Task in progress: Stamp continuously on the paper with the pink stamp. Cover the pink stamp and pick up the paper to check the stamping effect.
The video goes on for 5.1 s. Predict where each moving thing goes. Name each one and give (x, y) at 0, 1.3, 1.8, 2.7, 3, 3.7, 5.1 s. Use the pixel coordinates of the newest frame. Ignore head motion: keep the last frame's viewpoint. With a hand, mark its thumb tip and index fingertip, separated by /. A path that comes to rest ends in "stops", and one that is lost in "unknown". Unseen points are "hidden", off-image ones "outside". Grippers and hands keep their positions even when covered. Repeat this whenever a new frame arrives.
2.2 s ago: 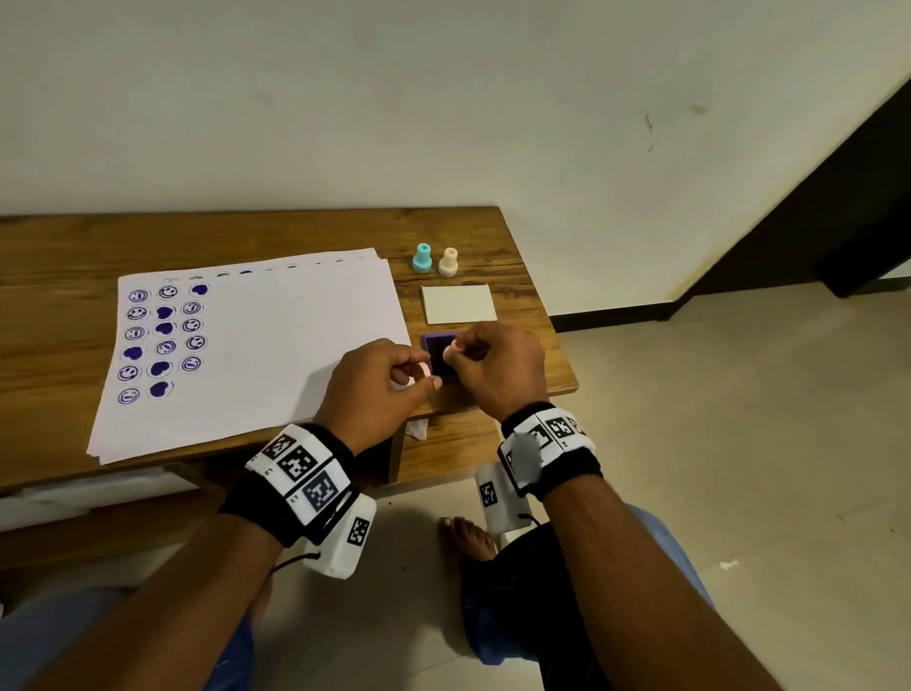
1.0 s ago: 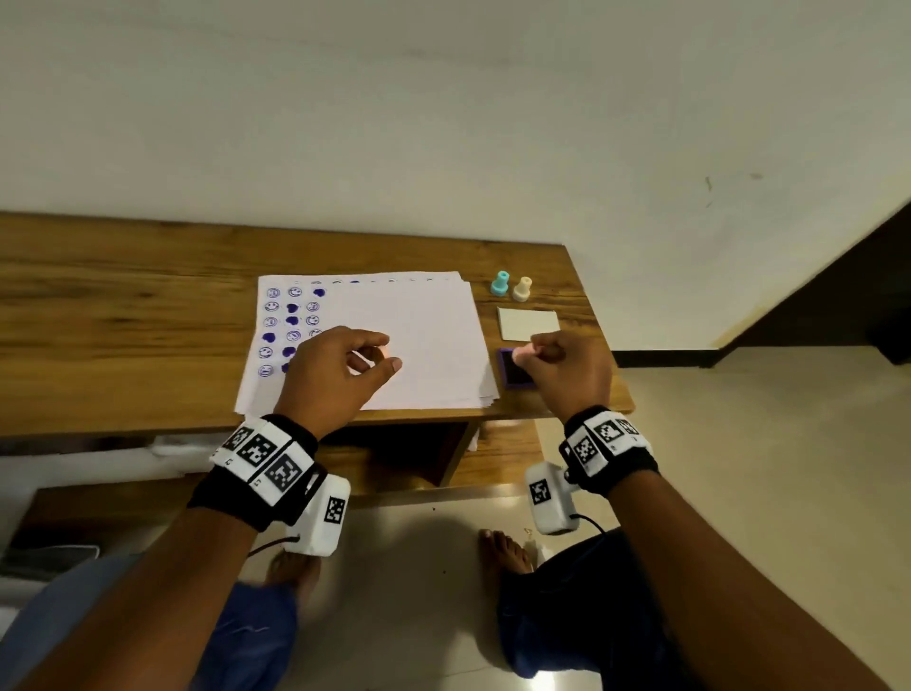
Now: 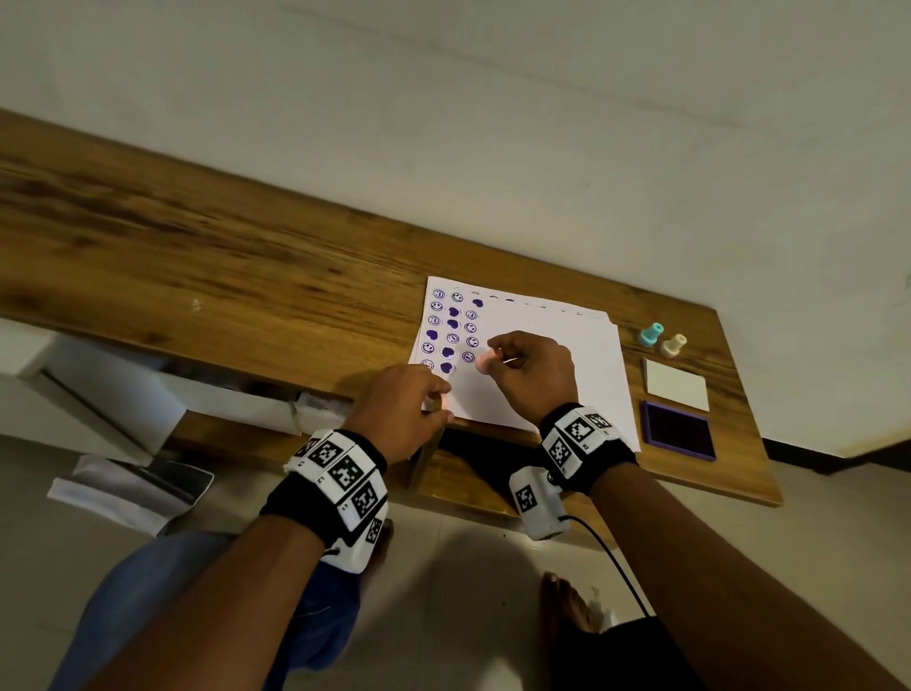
pink stamp: (487, 360) (469, 362) (466, 365) (568, 386) (588, 403) (611, 387) (636, 404)
pink stamp cap: (446, 402) (446, 399) (444, 401) (484, 380) (555, 394) (599, 388) hidden
left hand: (454, 409)/(449, 379) (459, 409)/(448, 381) (457, 412)/(445, 385) (499, 392)/(489, 362) (571, 408)/(556, 374) (608, 407)/(596, 372) (630, 432)/(621, 395)
right hand: (482, 354)/(488, 345) (462, 364)/(470, 356) (464, 362)/(470, 360) (563, 385)/(575, 371) (593, 401)/(597, 389) (619, 387)/(617, 377) (640, 408)/(641, 391)

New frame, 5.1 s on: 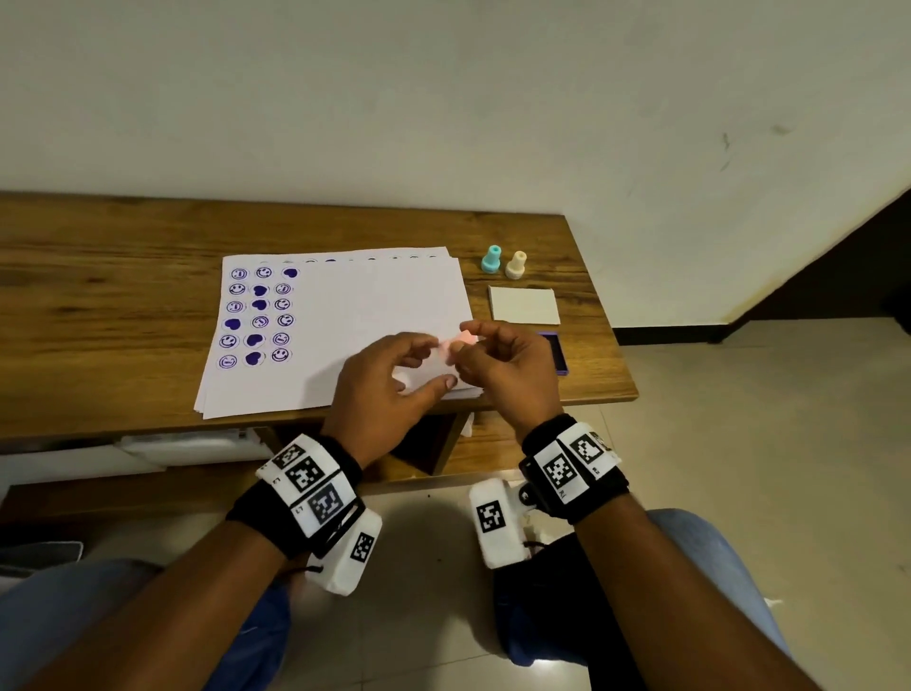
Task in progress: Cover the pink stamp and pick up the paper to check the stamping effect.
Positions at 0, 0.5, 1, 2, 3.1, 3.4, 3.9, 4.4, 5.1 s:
pink stamp: (461, 342) (576, 288) (543, 264) stops
white sheet with three columns of stamp prints: (339, 331) (339, 331) (339, 331) (339, 331) (349, 323) (345, 332) (349, 233) (388, 228) (396, 186)
left hand: (450, 376)/(437, 338) (479, 369)/(470, 339) (468, 384)/(465, 345) (361, 381)/(351, 361) (325, 442)/(322, 405) (326, 445)/(324, 406) (171, 349)/(145, 318) (175, 322)/(191, 304) (152, 321)/(153, 308)
right hand: (460, 347)/(462, 328) (566, 289)/(574, 278) (535, 268)/(542, 254) (452, 339)/(470, 335) (420, 302)/(475, 280) (443, 302)/(457, 308) (488, 229)/(480, 233) (573, 241)/(559, 236) (598, 223)/(587, 214)

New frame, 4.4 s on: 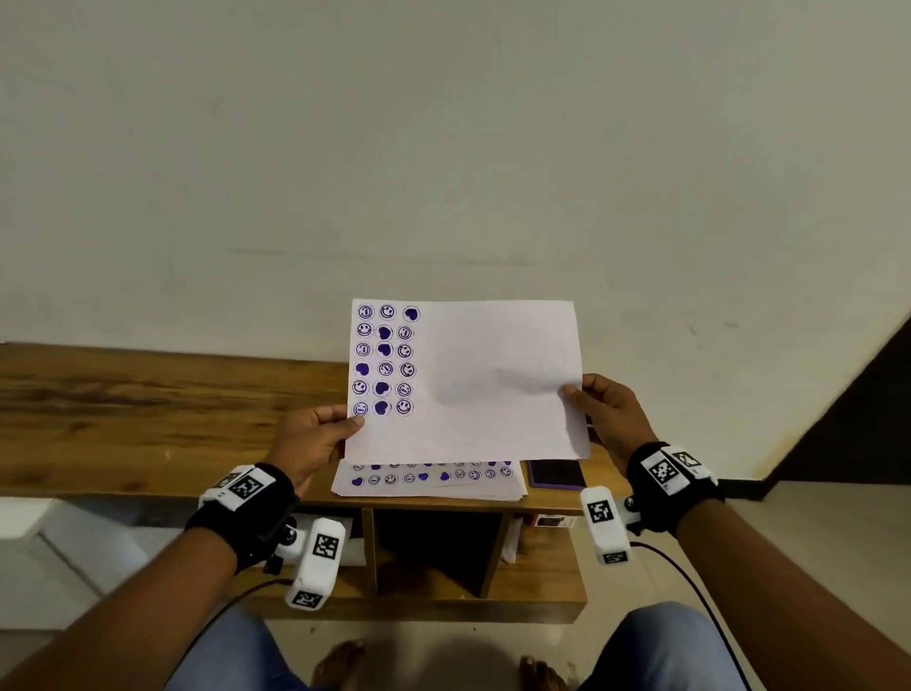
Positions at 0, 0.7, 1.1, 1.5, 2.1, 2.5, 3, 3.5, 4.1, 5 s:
white sheet with three columns of stamp prints: (467, 380) (474, 361) (470, 360) (462, 375) (458, 277) (464, 268) (468, 276) stops
left hand: (361, 423)/(367, 415) (354, 420)/(352, 415) (352, 421)/(346, 418) (341, 420)/(335, 419) (337, 329)/(331, 332) (342, 323)/(334, 329) (347, 333)/(342, 338) (354, 332)/(346, 339) (351, 334)/(343, 343) (348, 336)/(338, 342)
right hand: (567, 389)/(559, 387) (577, 380)/(571, 376) (573, 388)/(570, 382) (567, 382)/(564, 381) (563, 280)/(568, 287) (571, 265)/(577, 269) (577, 271)/(583, 275) (583, 273)/(589, 278) (582, 274)/(589, 284) (577, 272)/(585, 285)

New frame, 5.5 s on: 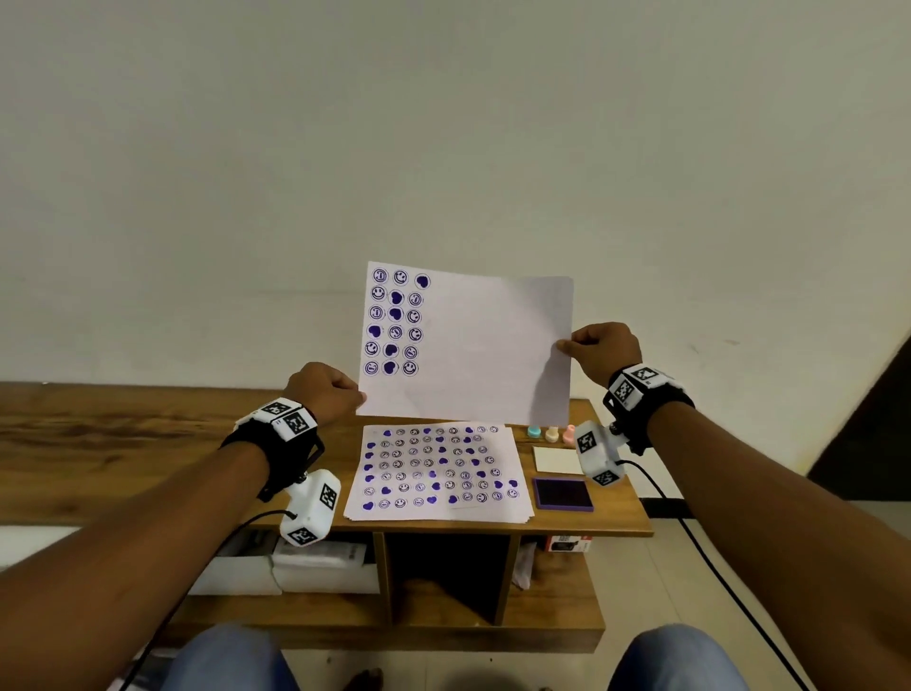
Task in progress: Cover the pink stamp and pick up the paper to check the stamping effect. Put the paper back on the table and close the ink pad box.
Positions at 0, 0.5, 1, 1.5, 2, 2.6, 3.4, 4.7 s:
white sheet with three columns of stamp prints: (465, 348) (445, 443) (432, 468) stops
white ink pad lid: (558, 460) (558, 460) (558, 460) (558, 460) (558, 460) (556, 454) (551, 444) (557, 483)
left hand: (364, 398)/(359, 398) (357, 483)/(353, 480) (352, 500)/(349, 498) (351, 498)/(350, 502) (382, 484)/(381, 482) (511, 494)/(505, 476) (506, 504)/(505, 481) (541, 488)/(530, 479)
right hand: (560, 343)/(568, 353) (520, 428)/(529, 434) (506, 450)/(517, 448) (509, 445)/(521, 450) (545, 435)/(551, 446) (557, 449)/(583, 445) (544, 449)/(571, 444) (540, 495)/(572, 479)

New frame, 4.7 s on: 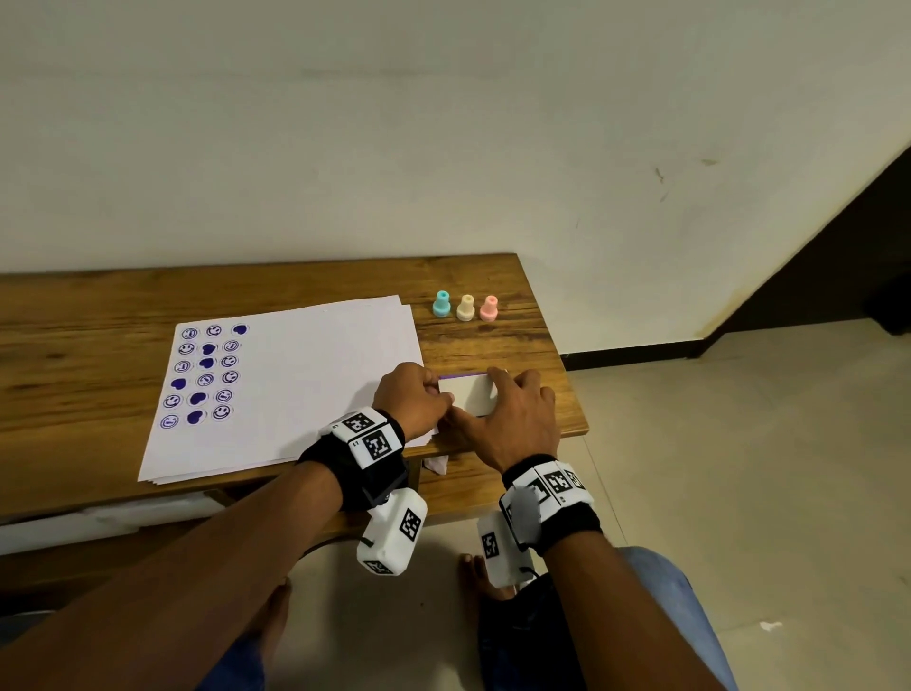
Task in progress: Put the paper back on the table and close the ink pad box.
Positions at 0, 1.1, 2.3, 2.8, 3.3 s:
left hand: (449, 390)/(436, 376) (461, 399)/(437, 356) (462, 404)/(452, 375) stops
right hand: (447, 403)/(492, 371) (506, 386)/(505, 377) (504, 381)/(508, 373) (500, 381)/(509, 355) (493, 389)/(500, 368)

